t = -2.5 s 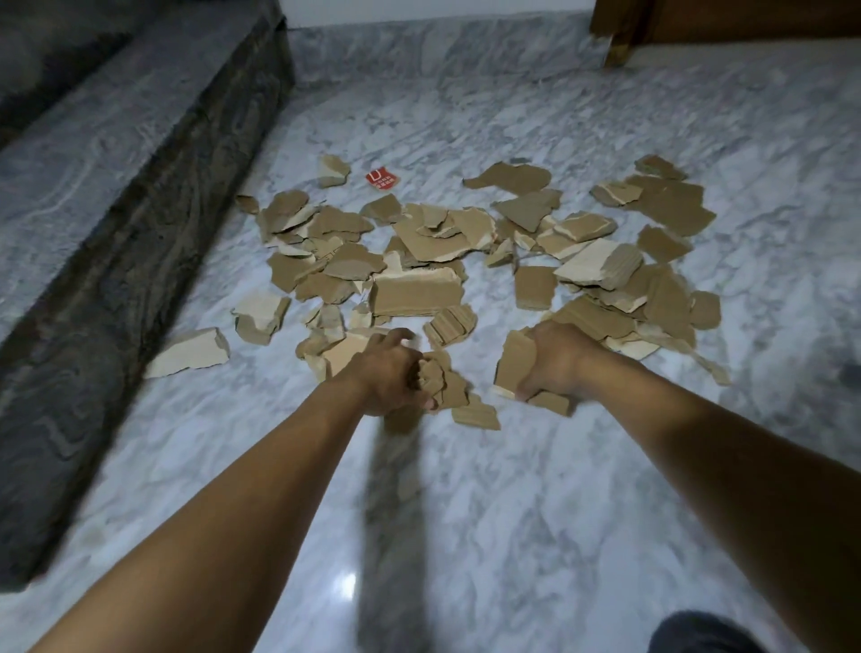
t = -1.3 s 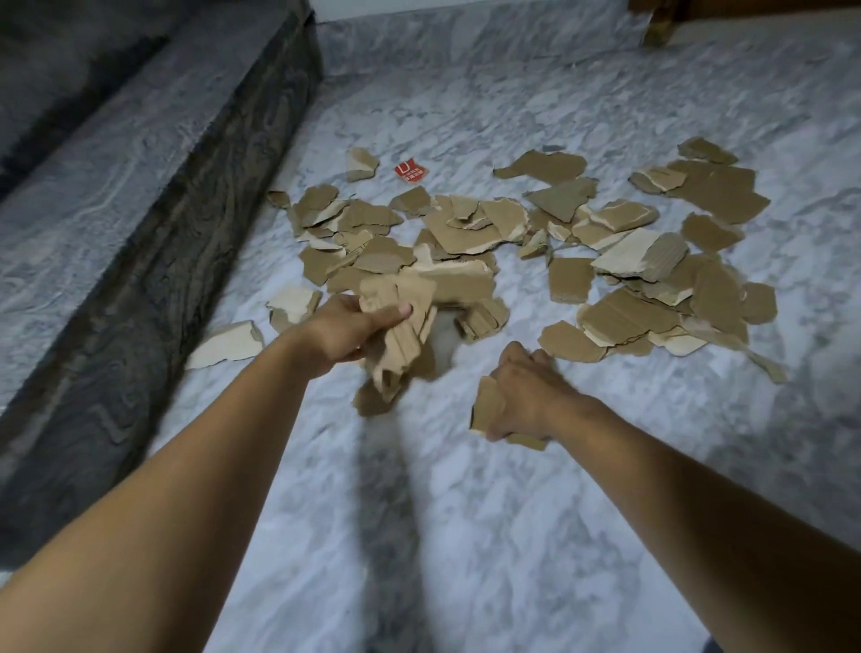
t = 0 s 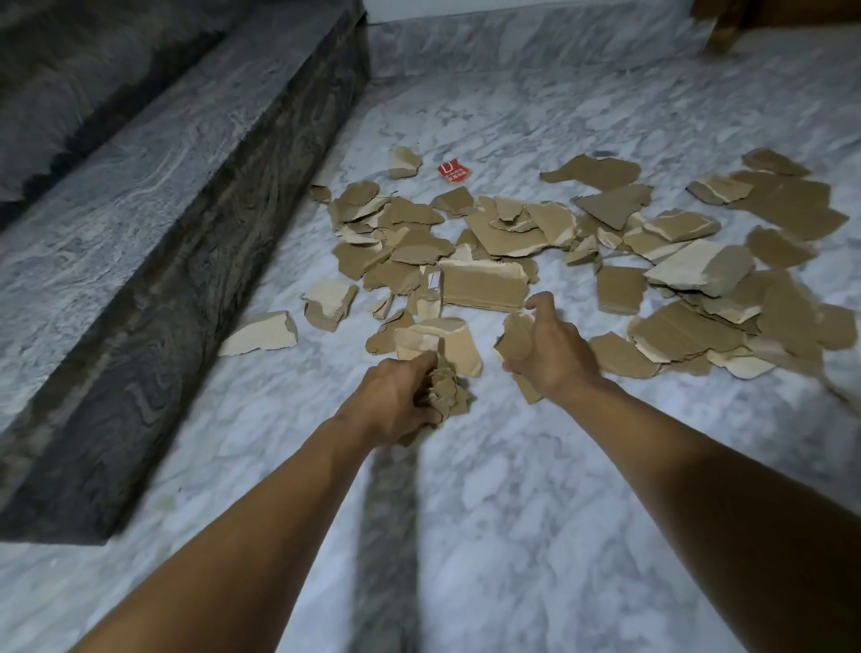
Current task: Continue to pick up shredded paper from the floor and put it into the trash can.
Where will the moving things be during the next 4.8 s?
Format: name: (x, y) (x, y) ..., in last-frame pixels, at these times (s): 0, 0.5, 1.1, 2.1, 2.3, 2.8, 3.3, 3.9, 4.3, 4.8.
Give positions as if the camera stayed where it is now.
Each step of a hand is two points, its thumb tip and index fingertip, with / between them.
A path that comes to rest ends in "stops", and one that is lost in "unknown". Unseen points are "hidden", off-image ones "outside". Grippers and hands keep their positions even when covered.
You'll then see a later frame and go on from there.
bunch of torn cardboard scraps: (439, 390) (420, 328) (432, 396) (425, 334) (427, 331) (629, 351) (599, 286) (550, 322) (608, 294) (702, 310)
stack of torn cardboard pieces: (518, 350) (525, 360) (514, 348) (509, 344) (509, 360) (703, 337) (692, 334) (633, 319) (812, 279) (854, 414)
left hand: (433, 413)/(429, 385) (435, 356)/(430, 320) (436, 423)/(415, 384) (433, 355)/(416, 328) (444, 353)/(412, 318) (623, 378)/(614, 339) (607, 322)/(600, 295) (554, 348)/(559, 320) (609, 324)/(612, 295) (699, 336)/(702, 312)
right hand: (507, 365)/(529, 320) (516, 378)/(536, 357) (484, 366)/(515, 340) (499, 368)/(510, 333) (500, 388)/(513, 361) (735, 371)/(718, 326) (732, 375)/(711, 320) (647, 341)/(647, 309) (792, 327)/(798, 291) outside

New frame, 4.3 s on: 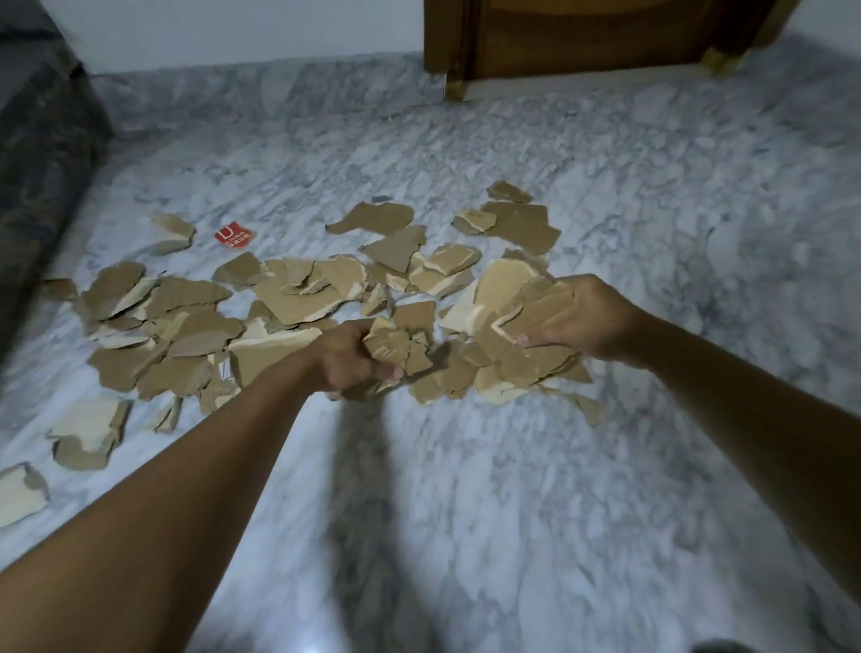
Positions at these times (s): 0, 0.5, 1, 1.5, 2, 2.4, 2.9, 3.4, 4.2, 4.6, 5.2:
bunch of torn cardboard scraps: (393, 349) (470, 343) (519, 341) (563, 344) (579, 343) (578, 324) (501, 321) (498, 324) (391, 309) (347, 351) (366, 390)
stack of torn cardboard pieces: (525, 310) (582, 400) (588, 476) (667, 373) (652, 353) (637, 362) (634, 356) (582, 339) (509, 314) (439, 317) (399, 322)
left hand: (399, 377)/(398, 347) (472, 367)/(472, 343) (539, 369)/(520, 348) (581, 361)/(552, 327) (578, 354)/(556, 327) (583, 340)/(560, 325) (513, 334)/(480, 307) (514, 340)/(478, 304) (406, 324)/(407, 306) (354, 390)/(353, 353) (362, 424)/(356, 385)
right hand: (521, 352)/(521, 319) (599, 448)/(596, 411) (618, 519)/(586, 447) (690, 395)/(681, 376) (656, 382)/(663, 357) (650, 374)/(657, 365) (641, 377)/(655, 362) (558, 347)/(585, 337) (480, 312)/(490, 309) (420, 332)/(445, 323) (407, 340)/(418, 300)

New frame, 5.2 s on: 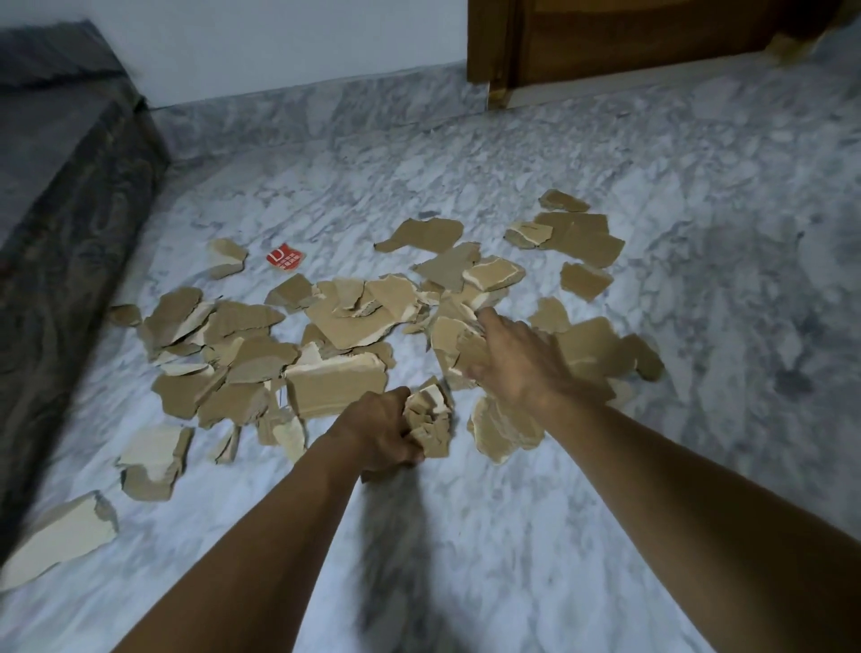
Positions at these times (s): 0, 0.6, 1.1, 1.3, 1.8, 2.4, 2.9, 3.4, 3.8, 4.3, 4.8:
bunch of torn cardboard scraps: (425, 420) (451, 369) (502, 382) (499, 378) (474, 334) (508, 407) (617, 272) outside hidden hidden hidden
stack of torn cardboard pieces: (460, 347) (644, 340) (655, 383) (629, 364) (567, 361) (653, 362) (690, 325) outside hidden hidden hidden
left hand: (422, 457)/(414, 414) (463, 417)/(462, 394) (516, 399)/(504, 372) (512, 398)/(498, 372) (506, 365)/(494, 341) (522, 431)/(523, 402) (679, 266)/(691, 261) unknown
right hand: (469, 366)/(480, 324) (665, 361)/(691, 343) (660, 413)/(697, 386) (631, 397)/(640, 372) (579, 396)/(605, 336) (672, 386)/(703, 360) (722, 244)/(700, 246) unknown

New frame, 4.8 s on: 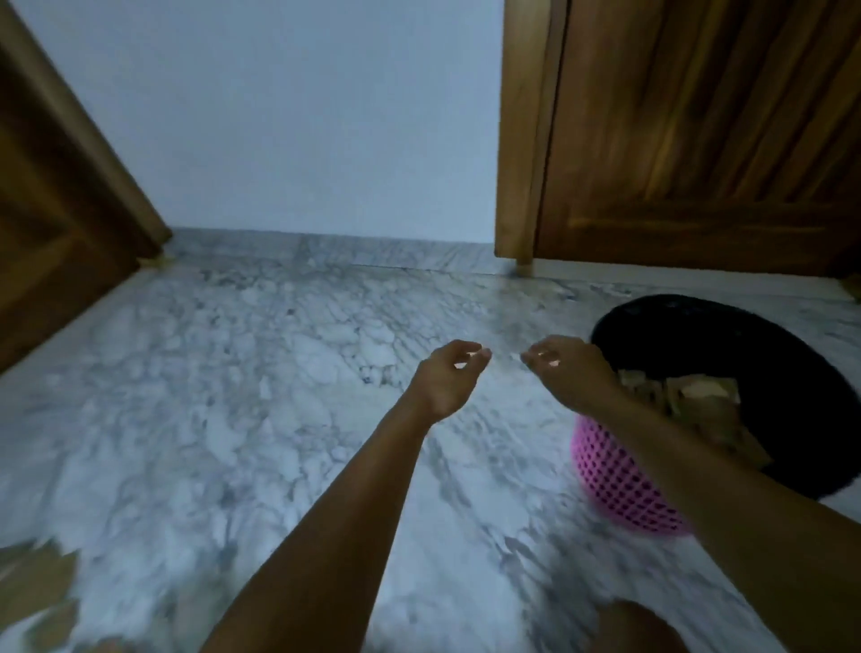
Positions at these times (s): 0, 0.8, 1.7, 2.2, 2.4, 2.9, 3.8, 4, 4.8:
left hand: (489, 350)/(483, 350) outside outside outside outside outside outside outside outside
right hand: (521, 353)/(528, 362) outside outside outside outside outside outside outside outside

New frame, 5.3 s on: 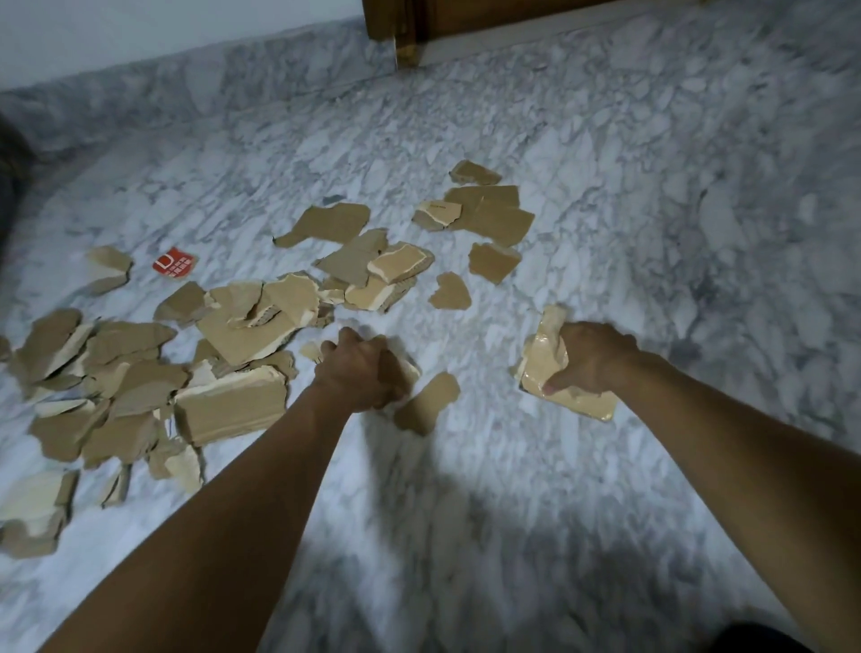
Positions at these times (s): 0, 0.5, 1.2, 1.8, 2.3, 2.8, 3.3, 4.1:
small bunch of cardboard scraps: (397, 373) (428, 367) (427, 396) (362, 386) (368, 381) (369, 377) (434, 222) (444, 230)
stack of tan cardboard pieces: (554, 369) (555, 374) (540, 368) (436, 310) (443, 304) (474, 277) (538, 205) (499, 218)
left hand: (394, 392)/(378, 348) (430, 392)/(421, 383) (424, 406)/(410, 387) (368, 364)/(373, 362) (377, 377)/(377, 370) (384, 376)/(373, 367) (453, 212)/(427, 197) (448, 230)/(434, 209)
right hand: (537, 395)/(559, 349) (539, 399)/(560, 353) (544, 398)/(555, 351) (420, 322)/(447, 285) (425, 317)/(452, 284) (456, 289)/(488, 243) (523, 211)/(539, 202) (493, 227)/(509, 203)

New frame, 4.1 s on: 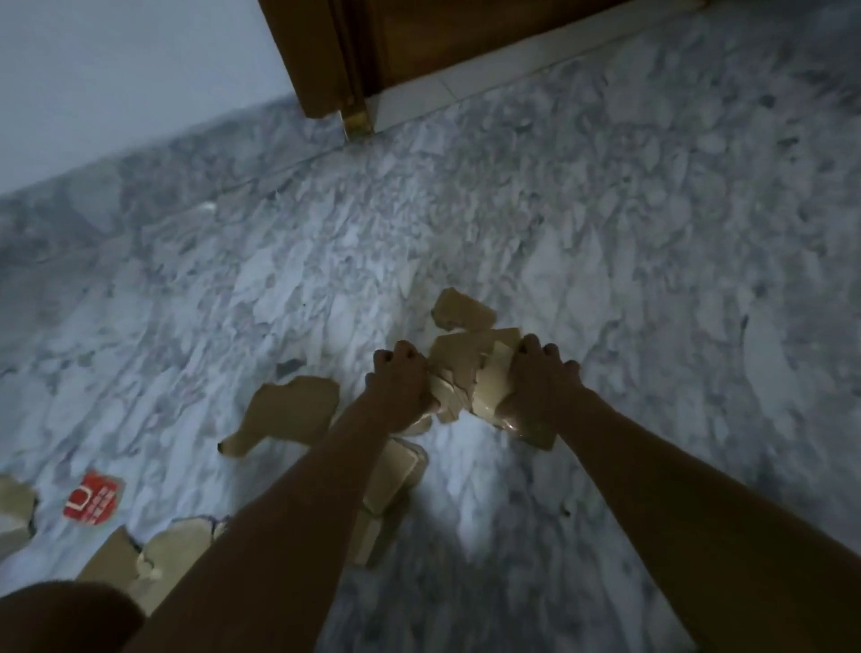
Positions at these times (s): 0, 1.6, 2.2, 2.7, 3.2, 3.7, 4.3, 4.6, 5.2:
small bunch of cardboard scraps: (433, 399) (310, 406) (298, 414) (382, 458) (343, 460) (323, 443) (253, 445) (259, 446) (270, 458)
stack of tan cardboard pieces: (502, 389) (451, 330) (443, 339) (445, 357) (434, 338) (422, 333) (403, 334) (366, 383) (379, 464)
left hand: (439, 404)/(417, 365) (317, 437)/(283, 379) (299, 439)/(287, 436) (372, 462)/(358, 432) (344, 481)/(322, 461) (320, 465)/(308, 451) (251, 455)/(234, 447) (251, 460)/(238, 461) (258, 473)/(246, 470)
right hand: (496, 409)/(510, 361) (432, 342)/(458, 311) (432, 343)/(461, 322) (449, 376)/(464, 361) (407, 345)/(443, 328) (411, 330)/(440, 317) (403, 336)/(426, 313) (349, 421)/(370, 381) (377, 495)/(371, 436)

